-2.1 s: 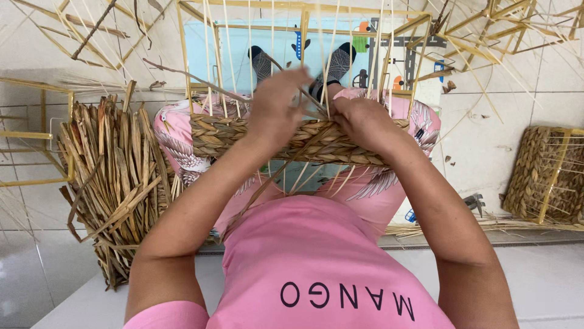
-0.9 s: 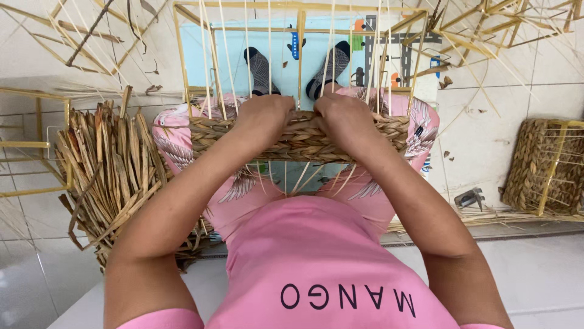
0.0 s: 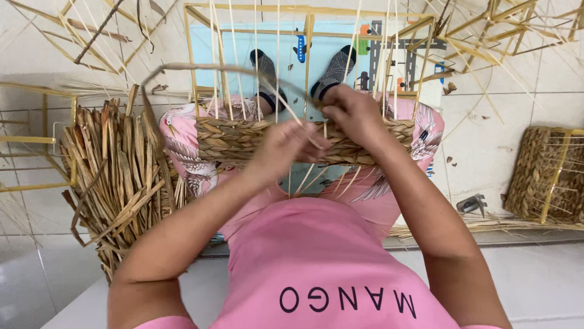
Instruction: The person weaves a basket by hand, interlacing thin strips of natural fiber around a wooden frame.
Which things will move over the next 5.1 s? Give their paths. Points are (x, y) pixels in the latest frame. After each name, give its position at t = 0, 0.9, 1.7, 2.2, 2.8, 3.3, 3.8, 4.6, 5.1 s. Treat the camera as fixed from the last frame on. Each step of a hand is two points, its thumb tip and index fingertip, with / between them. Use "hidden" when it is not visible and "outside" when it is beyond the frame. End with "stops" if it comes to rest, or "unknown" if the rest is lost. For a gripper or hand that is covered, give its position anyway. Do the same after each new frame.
partly woven basket on a yellow frame: (303, 130) (305, 131) (303, 132) (306, 132) (308, 137) (293, 140) (300, 135) (300, 135) (313, 135)
long narrow dried fiber strip: (196, 67) (213, 136) (247, 69) (269, 186) (277, 193) (281, 207) (269, 201) stops
short thin dried fiber strip: hidden hidden (288, 81) (335, 38) (302, 51) (216, 145) (189, 132) stops
long wide dried fiber strip: hidden hidden hidden hidden hidden hidden (171, 174) (227, 163) (213, 163)
left hand: (308, 120)/(315, 132) (297, 115)/(299, 109) (274, 141)/(276, 137) (310, 89)/(303, 81) (302, 131)/(299, 126) (175, 135)/(176, 133) (160, 191)/(155, 188) (264, 167)/(251, 129) (306, 129)/(306, 119)
right hand: (326, 108)/(328, 100) (321, 107)/(321, 105) (308, 111)/(313, 108) (314, 107)/(316, 103) (316, 106)/(318, 100) (314, 109)/(317, 98) (331, 96)/(340, 79) (333, 109)/(331, 103) (324, 129)/(321, 124)

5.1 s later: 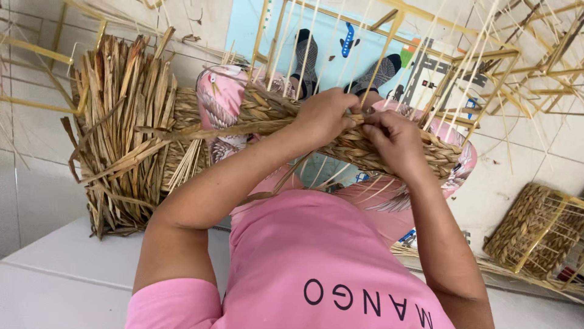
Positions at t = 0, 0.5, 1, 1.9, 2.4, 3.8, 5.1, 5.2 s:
partly woven basket on a yellow frame: (351, 130) (348, 128) (348, 127) (359, 133) (364, 135) (361, 131) stops
long narrow dried fiber strip: (290, 174) hidden hidden hidden (311, 128) (257, 77) (259, 77) (262, 84)
long wide dried fiber strip: (246, 129) (244, 128) (252, 118) (239, 115) (271, 1) (316, 136) (290, 67) (293, 62)
left hand: (350, 121)/(353, 111) (344, 107)/(344, 104) (342, 113)/(344, 107) (331, 110)/(336, 105) (320, 75)/(328, 70) (314, 112)/(313, 112) (306, 97)/(321, 78) (323, 123)/(332, 112)
right hand: (369, 127)/(367, 121) (359, 121)/(363, 116) (359, 120)/(363, 111) (378, 122)/(378, 113) (360, 114)/(362, 114) (360, 107)/(356, 103) (352, 105)/(361, 104) (352, 104)/(360, 101)

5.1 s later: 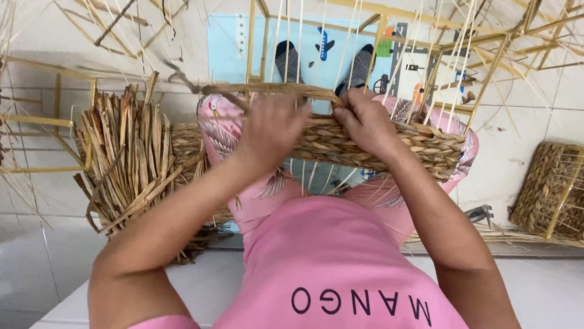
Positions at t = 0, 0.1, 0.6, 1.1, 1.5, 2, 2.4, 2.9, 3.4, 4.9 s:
long narrow dried fiber strip: (242, 103) (247, 108) (306, 148) (294, 151) (285, 152) (247, 132) (205, 121) (226, 119) (302, 132) (192, 62)
short thin dried fiber strip: hidden hidden hidden hidden hidden hidden hidden (245, 85) (271, 41) hidden
long wide dried fiber strip: (269, 89) (270, 83) (270, 81) (274, 35) (247, 89) (240, 89) (237, 86) (218, 63) (230, 34) (188, 115)
left hand: (289, 115)/(299, 95) (311, 136)/(317, 124) (313, 105)/(316, 102) (288, 97)/(299, 112) (305, 109)/(308, 99) (301, 136)/(301, 132) (294, 109)/(294, 104) (170, 72)/(160, 49) (287, 138)/(300, 131) (272, 101)/(273, 92)
right hand: (336, 111)/(345, 107) (336, 110)/(344, 106) (336, 112)/(342, 109) (335, 102)/(341, 95) (328, 118)/(320, 108) (328, 101)/(324, 99) (321, 101)/(330, 96) (311, 113)/(314, 110) (314, 105)/(321, 104) (310, 109)/(313, 103)

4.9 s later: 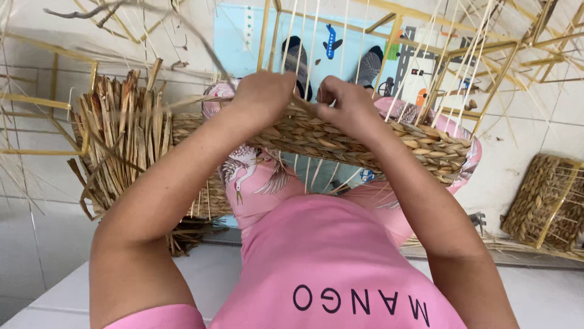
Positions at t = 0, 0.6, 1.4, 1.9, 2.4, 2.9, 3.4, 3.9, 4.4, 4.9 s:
long narrow dried fiber strip: (205, 46) hidden hidden (280, 138) (219, 88) (211, 73) (202, 57) (266, 128) (276, 137) hidden
short thin dried fiber strip: hidden hidden hidden hidden hidden hidden (282, 45) (301, 59) hidden hidden
long wide dried fiber strip: (196, 101) (216, 110) (290, 60) (211, 75) (210, 62) (269, 76) (240, 38) (227, 59) (225, 79) (178, 50)
left hand: (283, 93)/(285, 84) (286, 95)/(283, 90) (306, 101)/(310, 103) (277, 101)/(279, 96) (281, 104)/(284, 97) (262, 78)/(263, 70) (278, 95)/(284, 77) (287, 88)/(284, 97) (265, 21)/(267, 27) (297, 79)/(288, 57)
right hand: (320, 103)/(324, 97) (304, 113)/(312, 94) (314, 100)/(318, 92) (312, 95)/(309, 91) (312, 95)/(310, 93) (295, 97)/(298, 91) (303, 90)/(306, 85) (305, 94)/(309, 93) (307, 106)/(313, 103) (303, 110)/(295, 99)

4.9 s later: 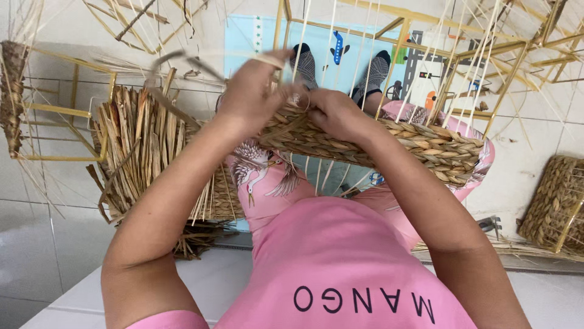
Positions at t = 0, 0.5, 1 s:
long wide dried fiber strip: (187, 59) (206, 93) (205, 109)
left hand: (301, 85)/(293, 64) (278, 127)/(275, 106) (275, 95)/(270, 84)
right hand: (308, 114)/(300, 104) (305, 96)/(306, 97) (290, 108)/(297, 95)

